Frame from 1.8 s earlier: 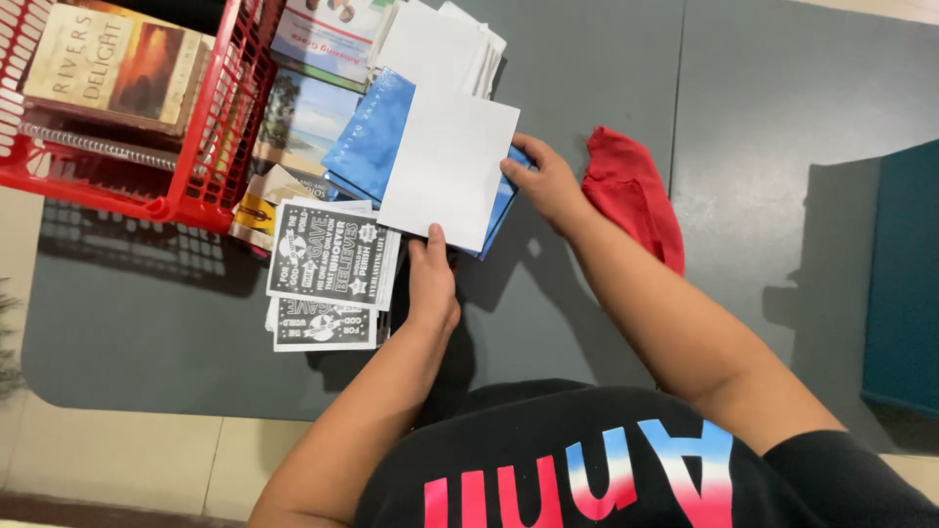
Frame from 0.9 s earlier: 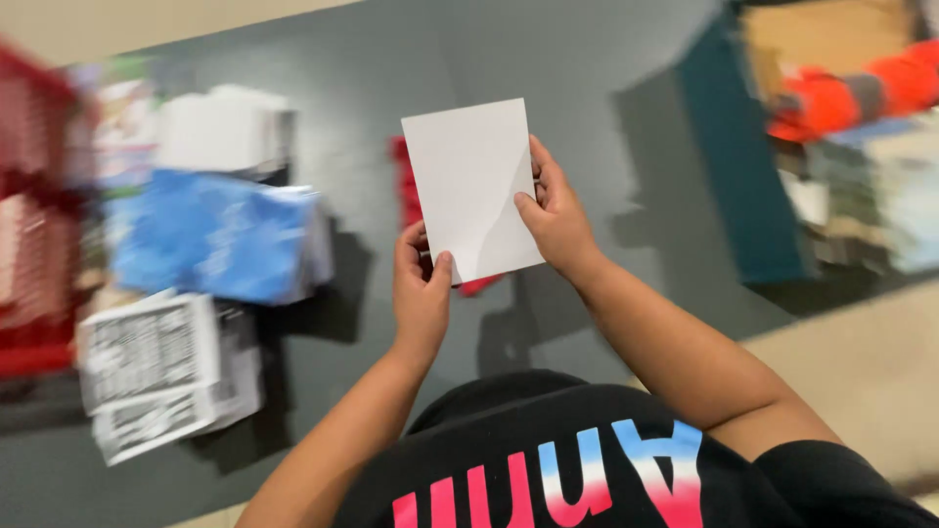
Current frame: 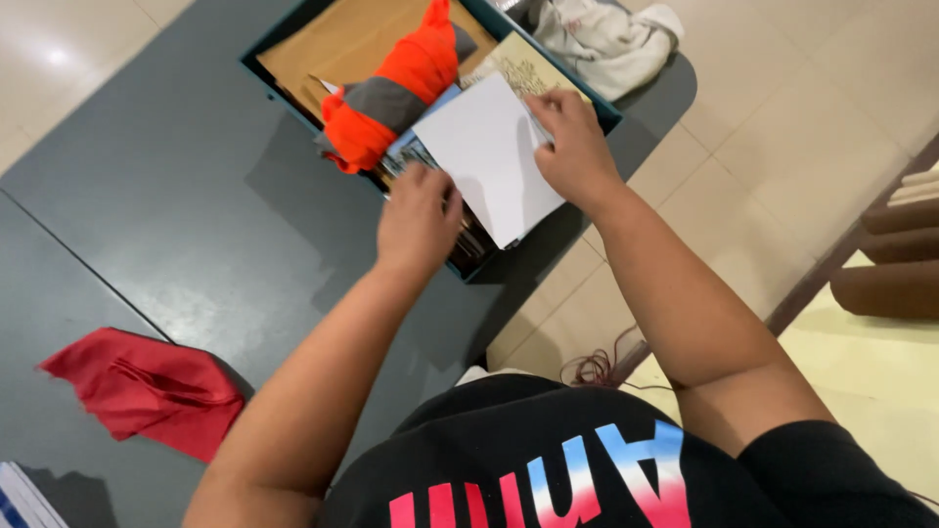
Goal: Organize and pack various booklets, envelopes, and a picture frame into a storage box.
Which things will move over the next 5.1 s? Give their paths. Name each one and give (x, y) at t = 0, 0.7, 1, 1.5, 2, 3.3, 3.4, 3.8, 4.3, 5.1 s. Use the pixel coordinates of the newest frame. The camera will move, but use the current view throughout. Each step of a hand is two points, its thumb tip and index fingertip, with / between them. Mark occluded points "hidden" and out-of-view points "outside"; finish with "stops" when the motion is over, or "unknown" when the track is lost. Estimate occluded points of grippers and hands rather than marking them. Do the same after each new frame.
red cloth: (147, 392) (147, 392) (147, 392) (103, 340) (82, 273) (62, 306) (73, 306) (108, 348) (248, 498) (175, 315)
blue Jesus booklet: outside outside outside outside (186, 359) (160, 370) (175, 373) (212, 393) (216, 399) (172, 413)
left hand: (459, 198)/(449, 194) (318, 212)/(299, 186) (142, 309)/(110, 289) (3, 489)/outside (159, 454)/(153, 419) (134, 379)/(89, 356) (141, 379)/(102, 356) (166, 400)/(147, 384) (167, 402)/(165, 390) (233, 438)/(218, 415)
right hand: (550, 146)/(528, 99) (393, 185)/(343, 157) (192, 309)/(128, 287) (172, 351)/(135, 338) (148, 277)/(88, 241) (123, 320)/(77, 299) (140, 320)/(93, 297) (158, 344)/(124, 333) (207, 492)/(203, 476) (187, 296)/(181, 278)

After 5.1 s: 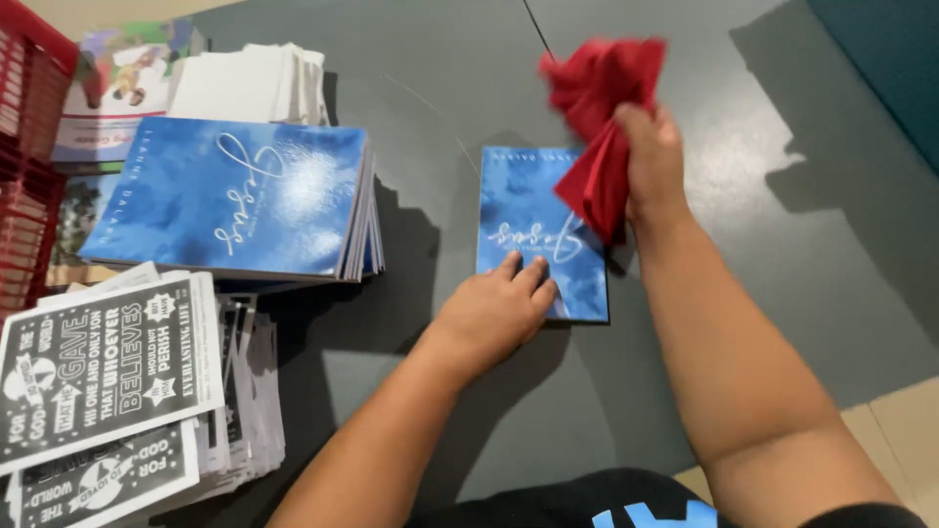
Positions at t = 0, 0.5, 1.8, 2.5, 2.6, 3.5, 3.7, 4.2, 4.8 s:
red cloth: (602, 125) (560, 142) (528, 167) (476, 209) (489, 195) (681, 108) (713, 105) (516, 260) (657, 167)
blue Jesus booklet: (540, 232) (500, 212) (546, 305) stops
blue Jesus booklet: (232, 198) (232, 198) (256, 196) (555, 194) (549, 180) (547, 198) (544, 257) (546, 247) (552, 183)
left hand: (533, 321)/(543, 281) (447, 217)/(460, 210) (386, 221)/(373, 177) (481, 273)/(500, 242) (479, 280)/(501, 242) (422, 188)/(445, 206) (442, 192)/(440, 174) (449, 200)/(442, 170) (563, 293)/(597, 257)
right hand: (619, 114)/(612, 97) (575, 151)/(584, 117) (570, 176)/(532, 138) (508, 243)/(459, 186) (517, 225)/(476, 187) (674, 95)/(661, 79) (771, 64)/(830, 7) (514, 237)/(475, 165) (591, 154)/(587, 98)

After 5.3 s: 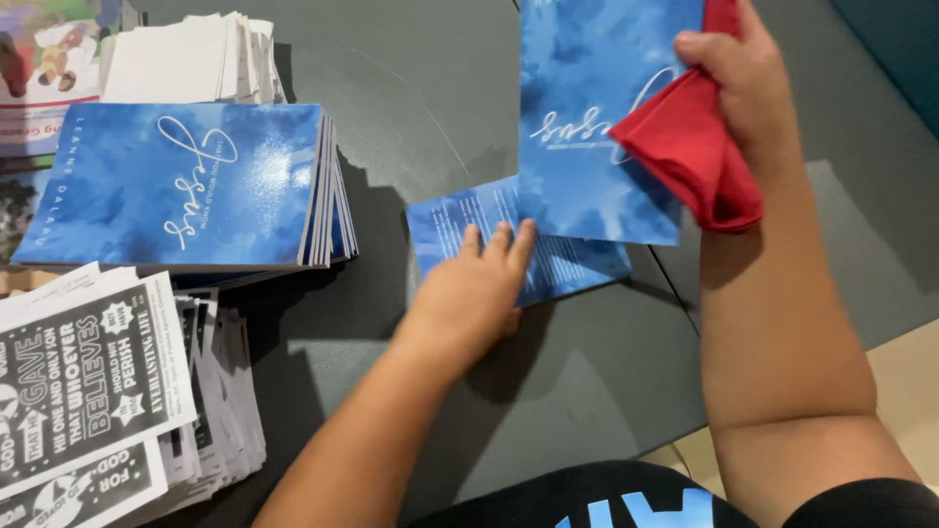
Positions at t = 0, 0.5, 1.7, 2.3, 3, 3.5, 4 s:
red cloth: (697, 147) (886, 136) (663, 152) (723, 142) (615, 211) (625, 196) (616, 112)
blue Jesus booklet: (521, 252) (491, 124) (505, 251) (508, 226) (489, 295) (523, 235) (588, 512)
blue Jesus booklet: (605, 110) (749, 83) (577, 137) (610, 112) (516, 205) (590, 167) (568, 234)
left hand: (510, 309)/(525, 222) (435, 206)/(420, 146) (465, 247)/(434, 235) (462, 204)/(430, 208) (444, 165)/(406, 118) (470, 208)/(436, 177) (500, 271)/(469, 205)
right hand: (681, 48)/(679, 1) (768, 36)/(744, 48) (647, 78)/outside (707, 29)/outside (559, 147)/(532, 93) (629, 145)/(571, 132) (611, 148)/(599, 110)

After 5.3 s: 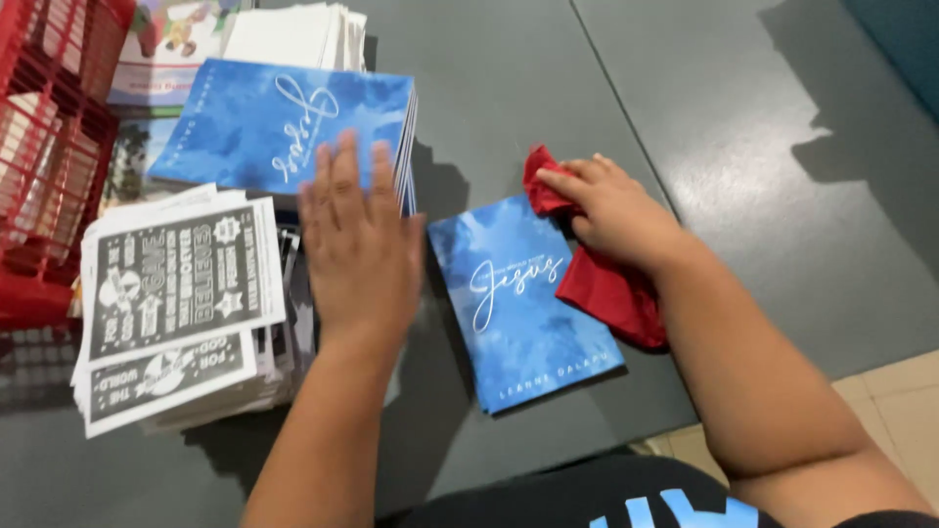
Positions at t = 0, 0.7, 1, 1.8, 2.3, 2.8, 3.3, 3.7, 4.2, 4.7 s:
red cloth: (602, 271) (599, 238) (682, 254) (547, 221) (640, 157) (585, 200) (637, 257) (622, 268) (626, 271) (604, 250)
blue Jesus booklet: (286, 129) (357, 126) (539, 141) (533, 220) (525, 232) (542, 246) (526, 255) (515, 227) (520, 243) (516, 257)
left hand: (415, 213)/(376, 146) (417, 199)/(422, 160) (531, 265)/(538, 228) (490, 220)/(491, 193) (473, 247)/(512, 231) (462, 269)/(510, 248) (456, 262)/(423, 269) (479, 262)/(449, 255) (487, 285)/(447, 243) (516, 374)/(532, 249)
right hand: (583, 223)/(543, 172) (563, 149)/(531, 133) (622, 170)/(606, 165) (523, 198)/(502, 145) (647, 93)/(640, 46) (587, 178)/(557, 155) (597, 186)/(591, 174) (566, 210)/(576, 189) (576, 216)/(588, 203) (583, 187)/(524, 138)

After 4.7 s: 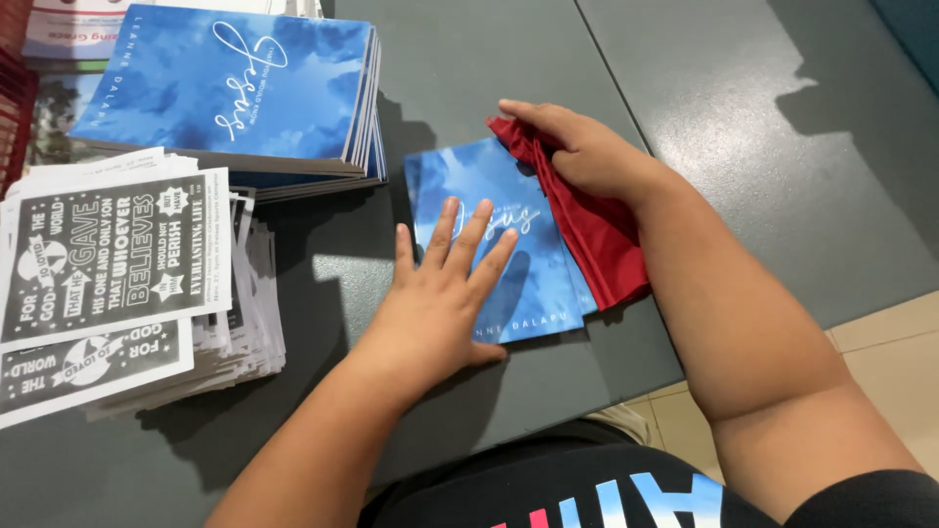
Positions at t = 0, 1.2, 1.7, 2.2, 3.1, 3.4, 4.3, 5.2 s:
red cloth: (590, 227) (583, 171) (494, 258) (475, 189) (526, 214) (596, 193) (441, 216) (485, 163)
blue Jesus booklet: (496, 239) (489, 121) stops
blue Jesus booklet: (227, 84) (227, 84) (227, 84) (227, 84) (337, 124) (459, 126) (442, 112) (425, 101)
left hand: (500, 362)/(514, 230) (539, 228)/(512, 153) (477, 201)/(469, 167) (484, 213)/(469, 170) (472, 227)/(489, 181) (462, 198)/(476, 160) (419, 195)/(417, 155) (458, 233)/(432, 119)
right hand: (566, 160)/(502, 107) (641, 60)/(651, 3) (506, 247)/(461, 167) (527, 169)/(515, 133) (521, 168)/(478, 173) (587, 180)/(573, 167) (473, 242)/(438, 171) (466, 261)/(469, 123)

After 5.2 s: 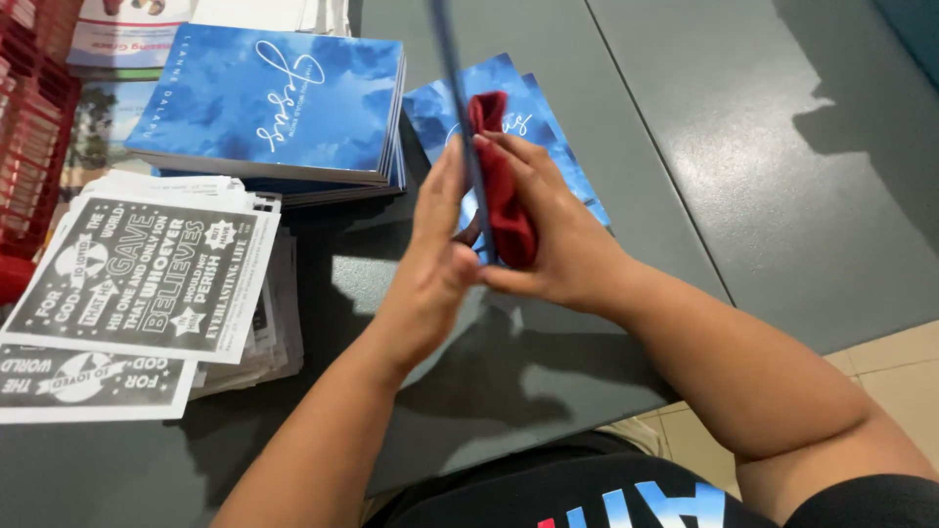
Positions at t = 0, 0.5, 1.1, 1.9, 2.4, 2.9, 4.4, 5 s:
red cloth: (502, 183) (611, 124) (551, 115) (602, 113) (626, 227) (631, 236) (646, 233) (569, 203)
blue Jesus booklet: (462, 132) (421, 131) (494, 187) (530, 159) (526, 226) (525, 230) (525, 264) (524, 274)
left hand: (476, 249)/(454, 140) (419, 203)/(404, 152) (505, 262)/(511, 217) (472, 221)/(450, 185) (454, 230)/(442, 212) (464, 223)/(457, 220) (491, 280)/(445, 299) (481, 256)/(437, 280)
right hand: (478, 274)/(489, 145) (582, 173)/(579, 94) (570, 147)/(568, 98) (585, 133)/(587, 113) (578, 215)/(584, 192) (577, 231)/(573, 215) (607, 234)/(606, 220) (564, 232)/(547, 172)

